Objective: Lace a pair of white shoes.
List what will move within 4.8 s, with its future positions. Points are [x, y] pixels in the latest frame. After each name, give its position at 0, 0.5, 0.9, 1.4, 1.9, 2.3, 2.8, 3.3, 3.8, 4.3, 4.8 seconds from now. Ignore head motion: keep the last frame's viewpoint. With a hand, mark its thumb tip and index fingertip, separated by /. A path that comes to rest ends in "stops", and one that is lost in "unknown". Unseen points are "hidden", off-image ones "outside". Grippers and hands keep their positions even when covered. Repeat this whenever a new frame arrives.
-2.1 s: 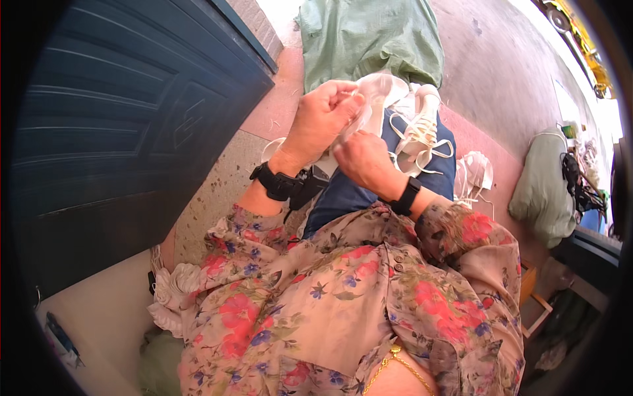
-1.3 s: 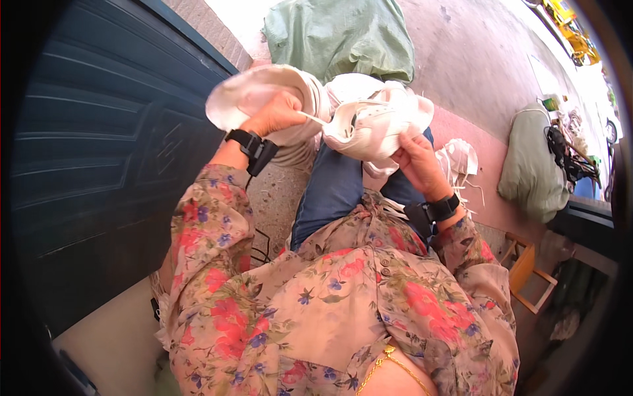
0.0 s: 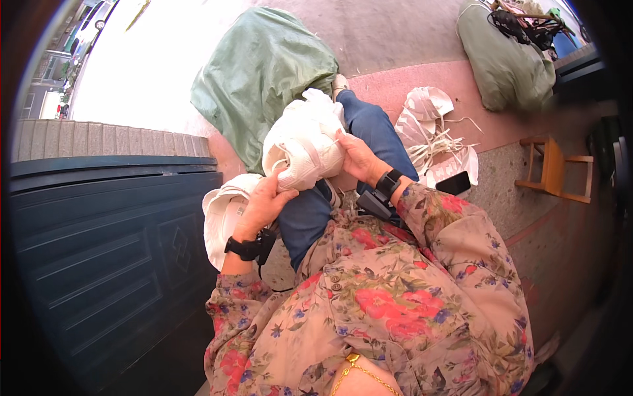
white shoe upper: [309, 147] [327, 142] [319, 139] [324, 149] [324, 147] [325, 143] [328, 152] stops
white shoelace: hidden hidden hidden hidden [362, 204] [352, 190] [332, 135] [324, 130] [323, 131] [322, 131] [318, 131]
left hand: [295, 192]/[291, 169] [323, 192]/[333, 167] [332, 191]/[339, 170] [312, 167]/[306, 165] [327, 173]/[327, 170] [331, 173]/[330, 164] [331, 144]/[336, 137] [315, 131]/[308, 130] [321, 134]/[310, 131] stops
right hand: [338, 130]/[323, 132] [358, 137]/[338, 138] [340, 157]/[340, 142] [343, 165]/[341, 147] [368, 207]/[370, 201] [357, 193]/[361, 194] [335, 132]/[340, 143] [337, 125]/[337, 127] [332, 126]/[335, 129] [327, 127]/[329, 136] [325, 130]/[327, 131]

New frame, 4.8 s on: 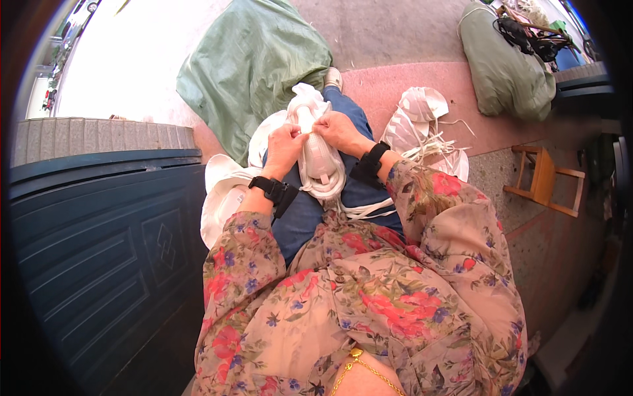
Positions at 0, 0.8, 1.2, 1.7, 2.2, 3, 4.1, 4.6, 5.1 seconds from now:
white shoelace: [308, 130] [305, 117] [268, 130] [312, 139] [331, 120] [320, 123] [303, 144] [297, 128] [302, 120]
left hand: [306, 135]/[297, 131] [305, 131]/[303, 129] [139, 147]/[138, 145] [79, 190]/[83, 187] [314, 132]/[316, 136] [313, 131]/[317, 132] [305, 174]/[301, 175] [294, 141]/[296, 142] [297, 138]/[297, 135]
right hand: [315, 128]/[317, 129] [314, 129]/[310, 116] [338, 148]/[340, 133] [552, 97]/[548, 87] [363, 117]/[363, 115] [326, 130]/[324, 128] [322, 169]/[316, 164] [302, 134]/[303, 123] [306, 115]/[312, 118]

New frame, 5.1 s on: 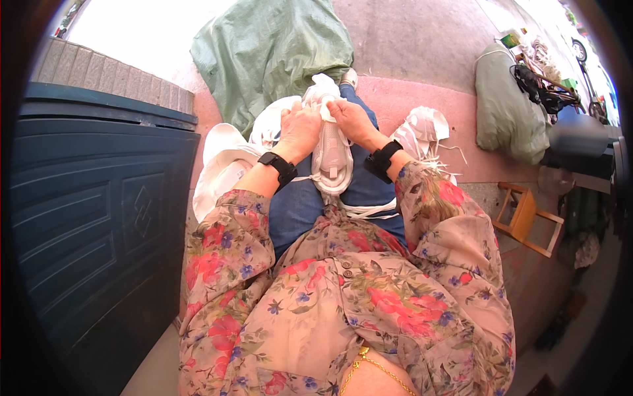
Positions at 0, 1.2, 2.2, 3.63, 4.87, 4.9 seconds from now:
white shoelace: [321, 109] [315, 120] [333, 123] [418, 98] [455, 73] [453, 73]
left hand: [312, 126]/[313, 123] [309, 133]/[312, 133] [327, 128]/[327, 130] [314, 121]/[309, 119] [331, 108]/[334, 104] [334, 108]/[337, 103]
right hand: [328, 106]/[331, 110] [323, 136]/[324, 135] [348, 114]/[344, 123] [495, 37]/[459, 22] unknown

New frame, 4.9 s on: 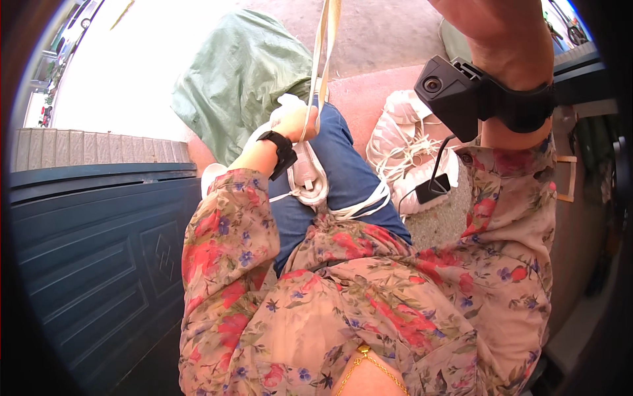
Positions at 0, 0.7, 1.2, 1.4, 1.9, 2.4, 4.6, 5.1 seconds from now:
white shoelace: [321, 69] [313, 135] [300, 138] [322, 135] [327, 140] [327, 139] [302, 72] [302, 140]
left hand: [307, 124]/[309, 119] [280, 142]/[280, 151] [280, 141]/[284, 144] [281, 139]/[287, 144] [285, 139]/[290, 145] [285, 138]/[285, 139] [305, 143]/[302, 112] [104, 203]/[109, 199]

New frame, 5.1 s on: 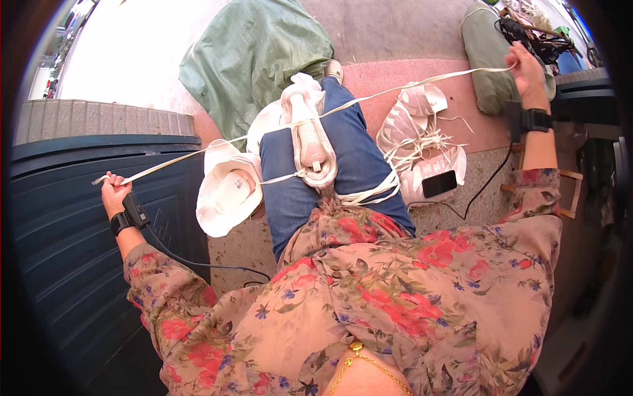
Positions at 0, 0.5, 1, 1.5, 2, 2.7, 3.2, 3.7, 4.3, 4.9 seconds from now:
white shoelace: [312, 118] [309, 121] [304, 125] [308, 122] [308, 120] [315, 119] [313, 117] [399, 87] [326, 117] [317, 114]
left hand: [104, 172]/[109, 169] [289, 132]/[293, 135] [292, 145]/[295, 143] [293, 132]/[289, 136] [305, 134]/[295, 134] [301, 119]/[298, 114] [318, 102]/[313, 94] [310, 99]/[310, 94] [294, 126]/[293, 110] [291, 122]/[287, 105]
right hand: [514, 45]/[511, 41] [331, 128]/[329, 130] [324, 126]/[324, 123] [326, 122]/[333, 121] [324, 132]/[331, 125] [326, 132]/[324, 123] [324, 126]/[322, 124] outside/[523, 10] [307, 134]/[311, 135] [310, 133]/[311, 132]

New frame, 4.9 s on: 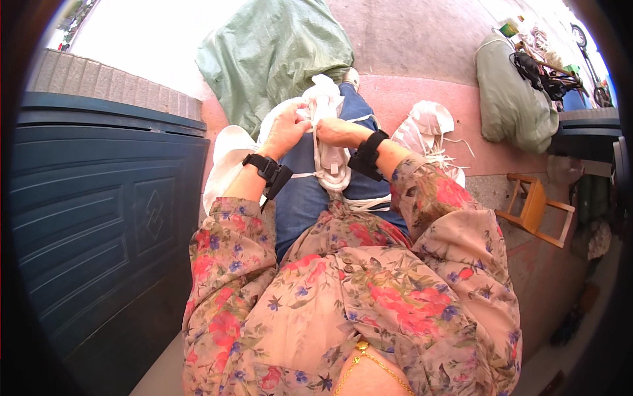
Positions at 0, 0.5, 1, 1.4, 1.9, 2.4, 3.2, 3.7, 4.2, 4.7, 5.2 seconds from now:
white shoelace: [331, 120] [340, 113] [359, 99] [325, 126] [323, 127] [322, 129] [324, 128] [345, 120] [384, 105] [323, 132] [338, 129]
left hand: [307, 124]/[304, 106] [308, 123]/[308, 113] [255, 76]/[263, 88] [187, 116]/[190, 122] [302, 140]/[305, 141] [303, 139]/[302, 142] [311, 146]/[305, 142] [323, 118]/[320, 116] [338, 127]/[337, 120] [300, 128]/[303, 116] [306, 134]/[306, 116]

